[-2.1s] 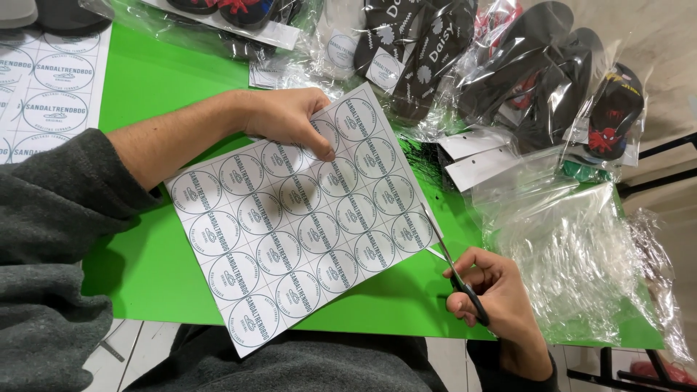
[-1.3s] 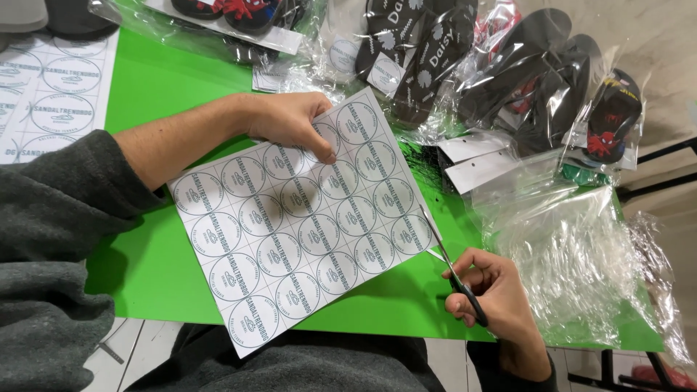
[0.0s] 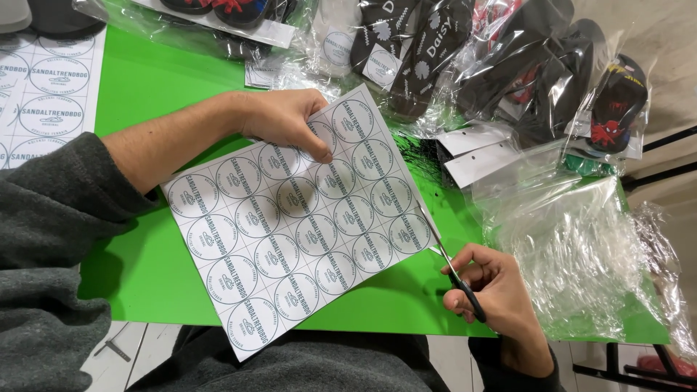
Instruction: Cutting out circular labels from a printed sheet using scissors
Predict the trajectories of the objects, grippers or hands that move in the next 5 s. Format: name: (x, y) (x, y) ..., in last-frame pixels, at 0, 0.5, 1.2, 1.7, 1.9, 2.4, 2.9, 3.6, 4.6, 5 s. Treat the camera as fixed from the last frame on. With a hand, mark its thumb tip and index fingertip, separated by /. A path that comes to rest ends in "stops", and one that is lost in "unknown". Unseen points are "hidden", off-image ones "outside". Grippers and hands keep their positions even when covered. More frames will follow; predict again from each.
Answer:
left hand: (327, 161)/(331, 162) (325, 163)/(322, 163) (328, 163)/(321, 162) (327, 164)/(319, 163) (328, 165)/(320, 163) (327, 165)/(327, 166) (326, 168)/(309, 159) (328, 169)/(312, 162) (328, 171)/(318, 170) (328, 172)/(317, 170)

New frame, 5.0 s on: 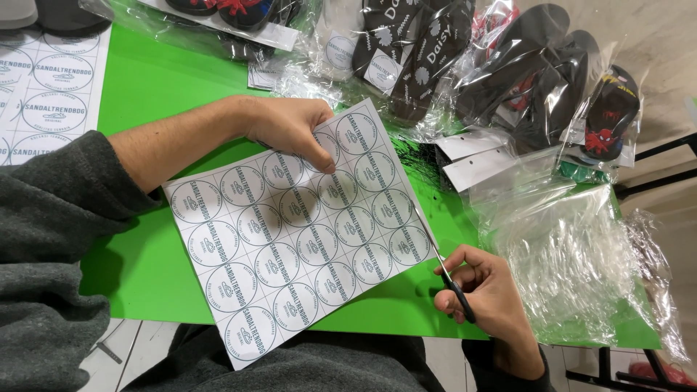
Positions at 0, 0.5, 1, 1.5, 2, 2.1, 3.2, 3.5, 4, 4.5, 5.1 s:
left hand: (329, 172)/(319, 170) (328, 173)/(313, 168) (328, 174)/(320, 173) (327, 175)/(328, 177) (328, 176)/(328, 178) (329, 176)/(327, 178) (328, 180)/(320, 178) (329, 181)/(320, 181) (329, 181)/(312, 167) (332, 183)/(323, 179) (332, 184)/(325, 182)

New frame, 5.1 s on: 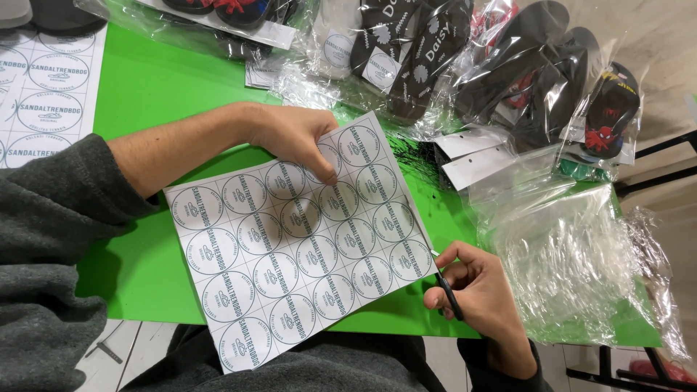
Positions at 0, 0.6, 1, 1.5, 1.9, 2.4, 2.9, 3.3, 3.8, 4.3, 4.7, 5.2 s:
left hand: (330, 183)/(324, 181) (330, 184)/(328, 184) (331, 186)/(331, 187) (332, 188)/(325, 186) (333, 188)/(330, 190) (332, 189)/(329, 189) (336, 194)/(338, 194) (347, 191)/(356, 187) (345, 191)/(356, 186) (346, 192)/(353, 188) stops

